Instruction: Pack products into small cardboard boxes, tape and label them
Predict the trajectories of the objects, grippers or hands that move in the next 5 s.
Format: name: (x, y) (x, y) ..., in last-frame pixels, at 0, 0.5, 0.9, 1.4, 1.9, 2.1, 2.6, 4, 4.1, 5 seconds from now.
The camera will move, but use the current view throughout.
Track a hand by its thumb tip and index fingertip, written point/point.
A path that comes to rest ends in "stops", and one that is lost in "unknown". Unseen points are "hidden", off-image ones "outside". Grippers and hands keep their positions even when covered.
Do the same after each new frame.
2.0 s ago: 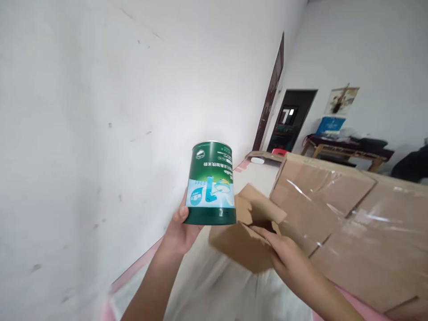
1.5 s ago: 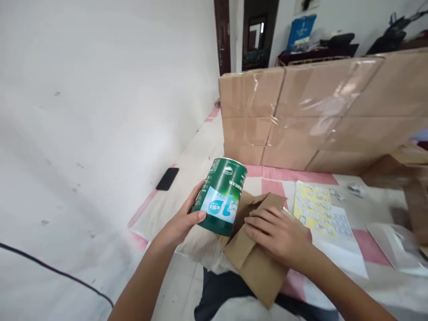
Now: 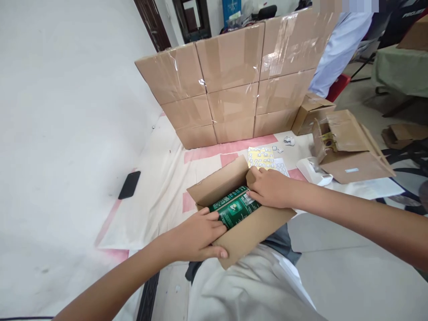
green tin can: (234, 208) (225, 211) (225, 211) (224, 212) (217, 221) (220, 228) (229, 235) hidden hidden hidden
small plain cardboard box: (241, 214) (232, 215) (229, 213) (230, 214) (231, 218) (235, 222) (251, 241) (225, 202) stops
left hand: (230, 259)/(214, 244) (212, 260)/(213, 236) (200, 227)/(204, 223) (208, 232)/(200, 224) (209, 236)/(201, 228) (211, 237)/(203, 229) (217, 246)/(211, 240) (201, 221)/(204, 216) (202, 224)/(205, 215) (191, 208)/(208, 203)
right hand: (247, 191)/(257, 193) (258, 190)/(257, 198) (252, 194)/(250, 198) (244, 199)/(245, 201) (228, 223)/(216, 212) (235, 225)/(215, 210) (247, 242)/(224, 220) unknown

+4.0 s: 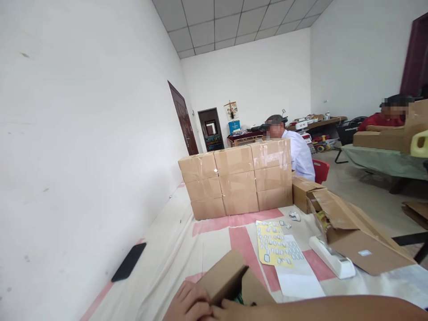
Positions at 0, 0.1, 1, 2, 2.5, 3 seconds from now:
green tin can: hidden hidden hidden outside (229, 293) (229, 293)
left hand: (205, 316)/(209, 309) (206, 320)/(210, 307) (194, 297)/(214, 288) outside unknown

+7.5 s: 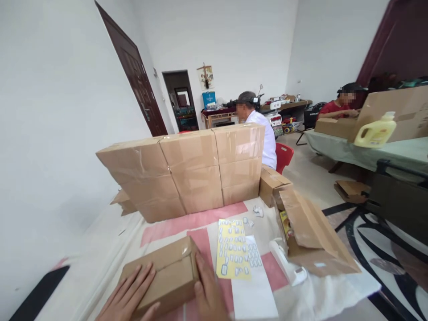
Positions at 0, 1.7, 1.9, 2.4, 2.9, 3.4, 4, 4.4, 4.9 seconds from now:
small plain cardboard box: (163, 278) hidden hidden hidden (153, 275) stops
cardboard box with shiny tape and torn flaps: (310, 232) (300, 225) (295, 218) (300, 220) (294, 218) (297, 222) (301, 222) (300, 222) (298, 219)
right hand: (197, 282)/(197, 255) (294, 265)/(333, 256) (296, 253)/(332, 231) (324, 240)/(353, 226) (314, 231)/(321, 211) (314, 232)/(314, 216) (332, 264)/(338, 252) (320, 282)/(317, 272) (298, 263)/(303, 273)

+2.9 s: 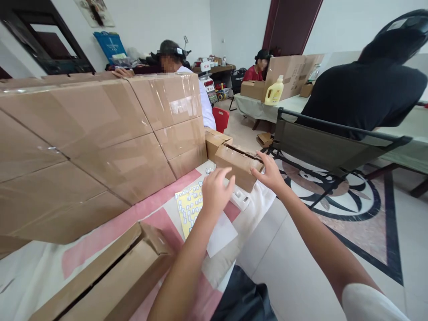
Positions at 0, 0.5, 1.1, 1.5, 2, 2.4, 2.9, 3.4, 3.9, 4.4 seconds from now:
cardboard box with shiny tape and torn flaps: (238, 166) (241, 167) (243, 167) (243, 167) (241, 165) (241, 165) (241, 165) (236, 160) (233, 157) (233, 157)
left hand: (231, 177)/(232, 170) (232, 150)/(233, 152) (227, 160)/(232, 160) (223, 162)/(230, 160) (249, 212)/(237, 181) (237, 178)/(227, 161) (239, 180)/(219, 167) unknown
right hand: (252, 168)/(254, 152) (252, 169)/(251, 158) (264, 184)/(266, 176) (258, 199)/(256, 194) (245, 195)/(248, 200) (240, 195)/(243, 199) (241, 195)/(245, 199) (241, 195)/(245, 199) (239, 195)/(244, 197) (244, 200)/(258, 204)

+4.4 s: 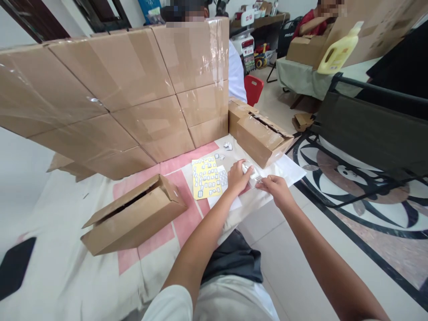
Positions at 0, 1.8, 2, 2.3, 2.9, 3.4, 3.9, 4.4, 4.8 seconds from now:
strip of clear tape: (256, 181) (102, 261) (112, 251) (0, 289) (114, 220) (116, 217) (118, 216) (120, 220) (120, 221)
left hand: (251, 167)/(247, 161) (87, 268)/(101, 260) (103, 257)/(98, 261) outside/(16, 284) (115, 220)/(111, 217) (119, 214)/(112, 200) (118, 214)/(115, 201) (117, 209)/(116, 202) (117, 209)/(116, 203)
right hand: (256, 178)/(270, 185) (113, 265)/(106, 268) (115, 252)/(126, 253) (136, 204)/(135, 196) (136, 209)/(130, 200) (136, 208)/(132, 200) (136, 207)/(133, 201) (213, 171)/(212, 170) (209, 170)/(210, 173)

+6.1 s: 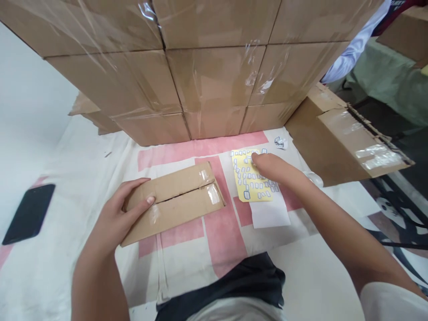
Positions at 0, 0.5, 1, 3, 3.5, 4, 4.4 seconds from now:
small plain cardboard box: (175, 202) (174, 202) (174, 203) (203, 184) (203, 204) outside (374, 187)
strip of clear tape: (155, 210) (154, 211) (147, 214) hidden hidden hidden hidden
small white label sticker: (254, 159) (236, 171) (220, 179) hidden hidden hidden hidden
right hand: (264, 166)/(256, 165) (238, 168)/(233, 170) (225, 184)/(223, 184) (213, 201)/(226, 212) (211, 256)/(206, 202) outside (381, 212)/outside

